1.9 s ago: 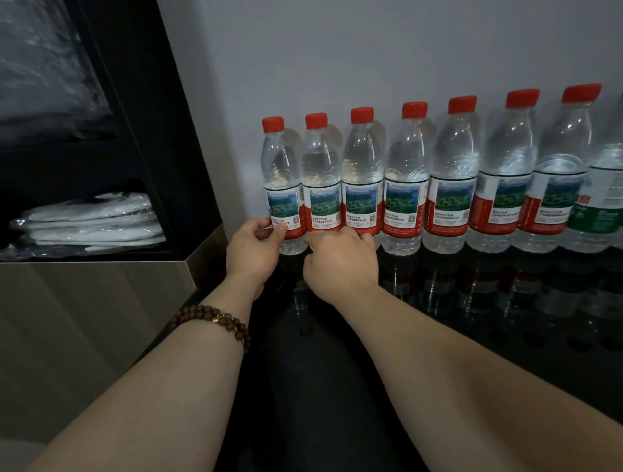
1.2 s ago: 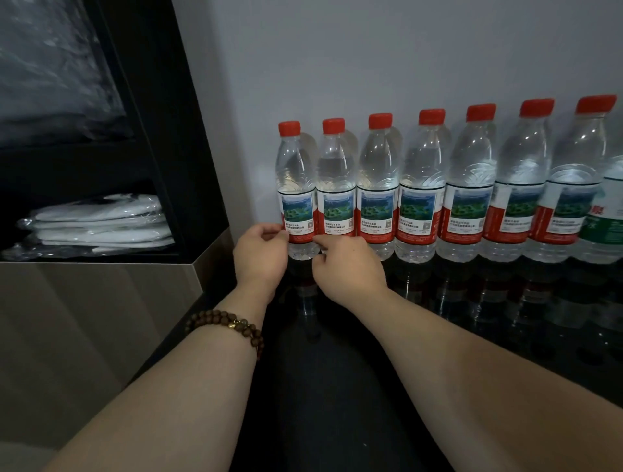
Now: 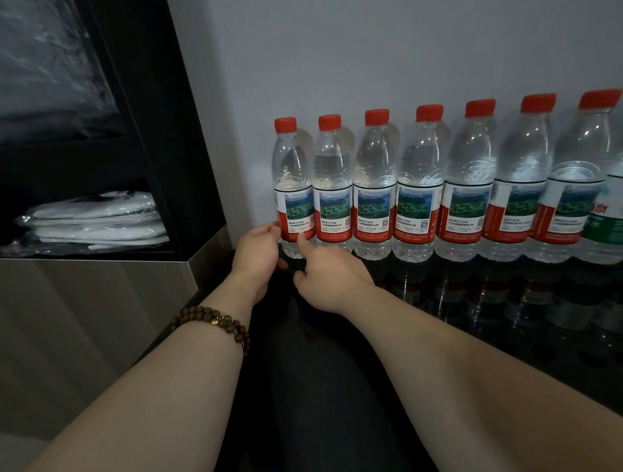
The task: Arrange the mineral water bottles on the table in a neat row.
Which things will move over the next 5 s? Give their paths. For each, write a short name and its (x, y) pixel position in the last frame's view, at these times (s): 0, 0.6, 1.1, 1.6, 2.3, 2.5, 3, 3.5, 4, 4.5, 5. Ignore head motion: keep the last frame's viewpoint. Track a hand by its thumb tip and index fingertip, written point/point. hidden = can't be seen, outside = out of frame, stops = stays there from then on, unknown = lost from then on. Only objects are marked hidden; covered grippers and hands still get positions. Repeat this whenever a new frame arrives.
left hand: (274, 227)/(284, 218) (270, 238)/(270, 220) (270, 244)/(286, 230) (280, 242)/(294, 227) (267, 246)/(281, 232) (276, 243)/(285, 221) (272, 245)/(281, 227) (275, 244)/(283, 225) (304, 233)/(313, 229) (315, 240)/(316, 228) (314, 243)/(317, 217)
right hand: (297, 270)/(298, 228) (300, 266)/(299, 234) (298, 266)/(304, 225) (297, 266)/(306, 221) (298, 267)/(311, 221) (302, 258)/(304, 229) (299, 264)/(301, 241) (299, 264)/(303, 231) (338, 249)/(337, 234) (320, 249)/(343, 213) (331, 245)/(343, 216)

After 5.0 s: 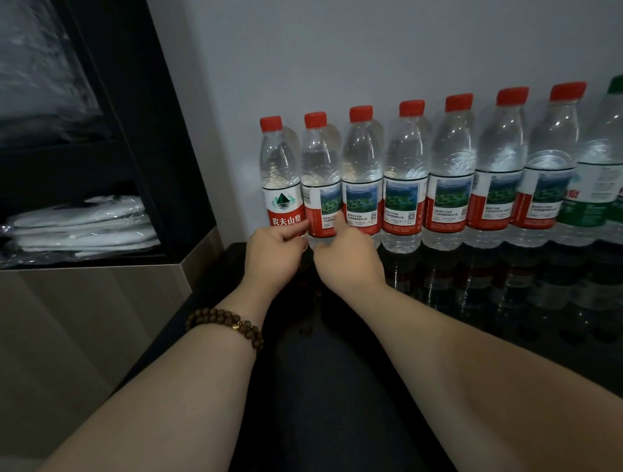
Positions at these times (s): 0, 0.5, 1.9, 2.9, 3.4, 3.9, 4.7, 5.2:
right hand: (322, 240)/(333, 212) (325, 239)/(328, 218) (332, 227)/(337, 197) (328, 234)/(337, 196) (328, 231)/(330, 200) (367, 220)/(356, 206) (370, 253)/(359, 250) (381, 243)/(369, 227)

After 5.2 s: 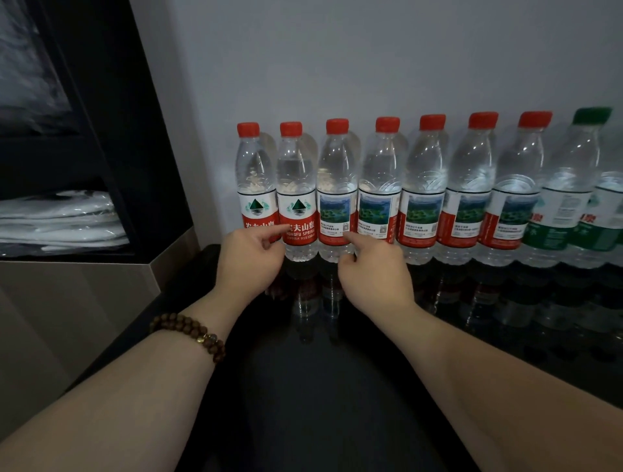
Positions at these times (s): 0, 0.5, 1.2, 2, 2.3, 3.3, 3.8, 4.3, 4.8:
left hand: (278, 240)/(285, 222) (334, 257)/(337, 220) (322, 249)/(334, 225) (328, 254)/(335, 229) (323, 250)/(325, 222) (326, 253)/(323, 221) (321, 251)/(319, 224) (325, 254)/(326, 230) (326, 253)/(325, 226)
right hand: (350, 255)/(341, 238) (343, 260)/(339, 240) (342, 261)/(341, 229) (340, 260)/(341, 231) (342, 258)/(336, 233) (339, 257)/(335, 231) (349, 255)/(343, 231) (338, 259)/(343, 227) (338, 256)/(339, 232)

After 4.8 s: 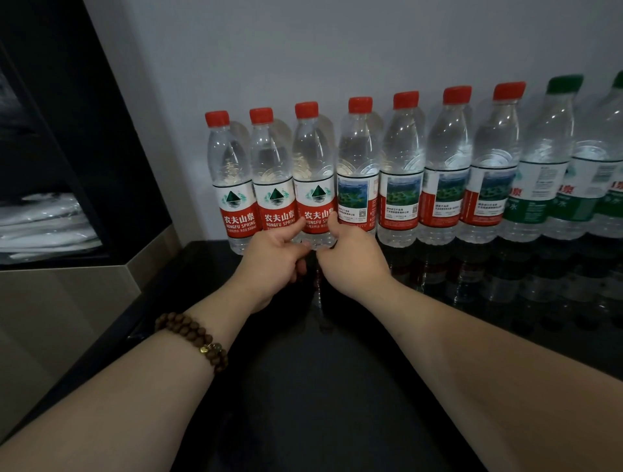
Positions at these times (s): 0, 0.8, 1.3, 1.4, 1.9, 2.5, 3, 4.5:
left hand: (308, 242)/(306, 214) (331, 252)/(331, 248) (322, 250)/(328, 247) (327, 249)/(332, 249) (358, 246)/(354, 229) (363, 245)/(354, 205) (356, 244)/(346, 215) (356, 249)/(347, 220)
right hand: (320, 244)/(320, 220) (386, 232)/(377, 233) (385, 257)/(375, 252) (386, 254)/(377, 251) (391, 234)/(377, 213) (372, 246)/(365, 209) (371, 247)/(359, 214) (368, 247)/(359, 215)

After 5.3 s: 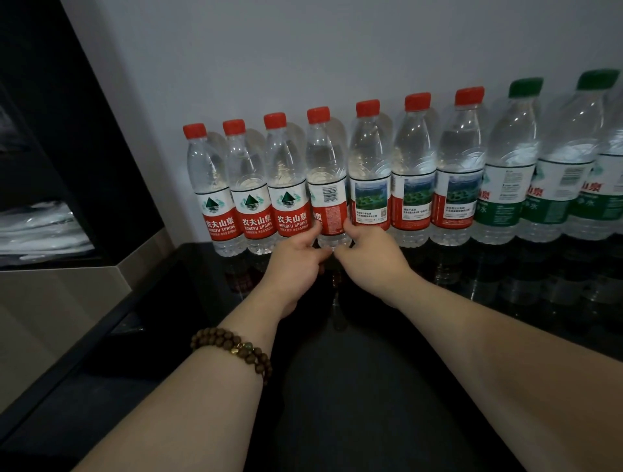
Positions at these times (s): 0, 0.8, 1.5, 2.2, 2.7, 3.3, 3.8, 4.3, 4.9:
left hand: (332, 250)/(328, 217) (330, 245)/(321, 211) (332, 248)/(326, 223) (335, 249)/(325, 216) (312, 238)/(306, 226) (307, 243)/(294, 228) (342, 269)/(348, 256) (342, 259)/(340, 250) (372, 246)/(378, 215)
right hand: (337, 246)/(333, 219) (343, 244)/(340, 218) (341, 244)/(344, 212) (342, 247)/(339, 217) (341, 249)/(333, 226) (340, 255)/(330, 234) (401, 229)/(393, 232) (406, 244)/(397, 236) (390, 236)/(386, 207)

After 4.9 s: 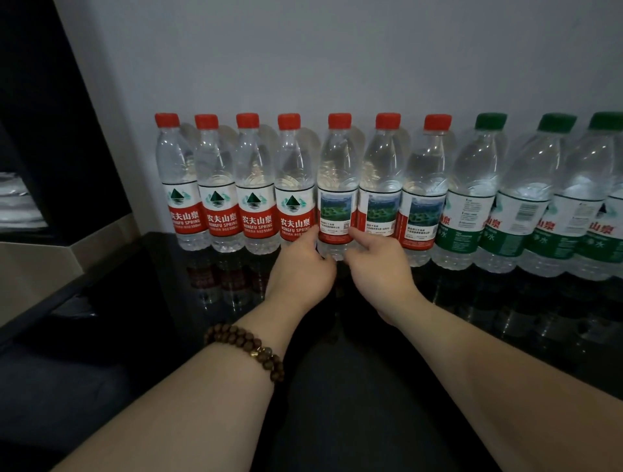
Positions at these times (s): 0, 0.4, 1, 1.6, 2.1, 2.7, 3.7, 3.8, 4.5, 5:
left hand: (332, 257)/(341, 227) (315, 253)/(319, 220) (320, 251)/(323, 222) (318, 251)/(321, 223) (321, 245)/(324, 226) (323, 250)/(325, 226) (326, 251)/(321, 222) (327, 250)/(323, 224) (322, 246)/(317, 224) (318, 245)/(318, 228)
right hand: (350, 250)/(352, 220) (349, 251)/(345, 222) (342, 257)/(337, 229) (346, 255)/(336, 223) (341, 255)/(333, 223) (342, 257)/(334, 225) (346, 252)/(343, 220) (345, 252)/(346, 216) (348, 253)/(348, 223) (345, 254)/(348, 223)

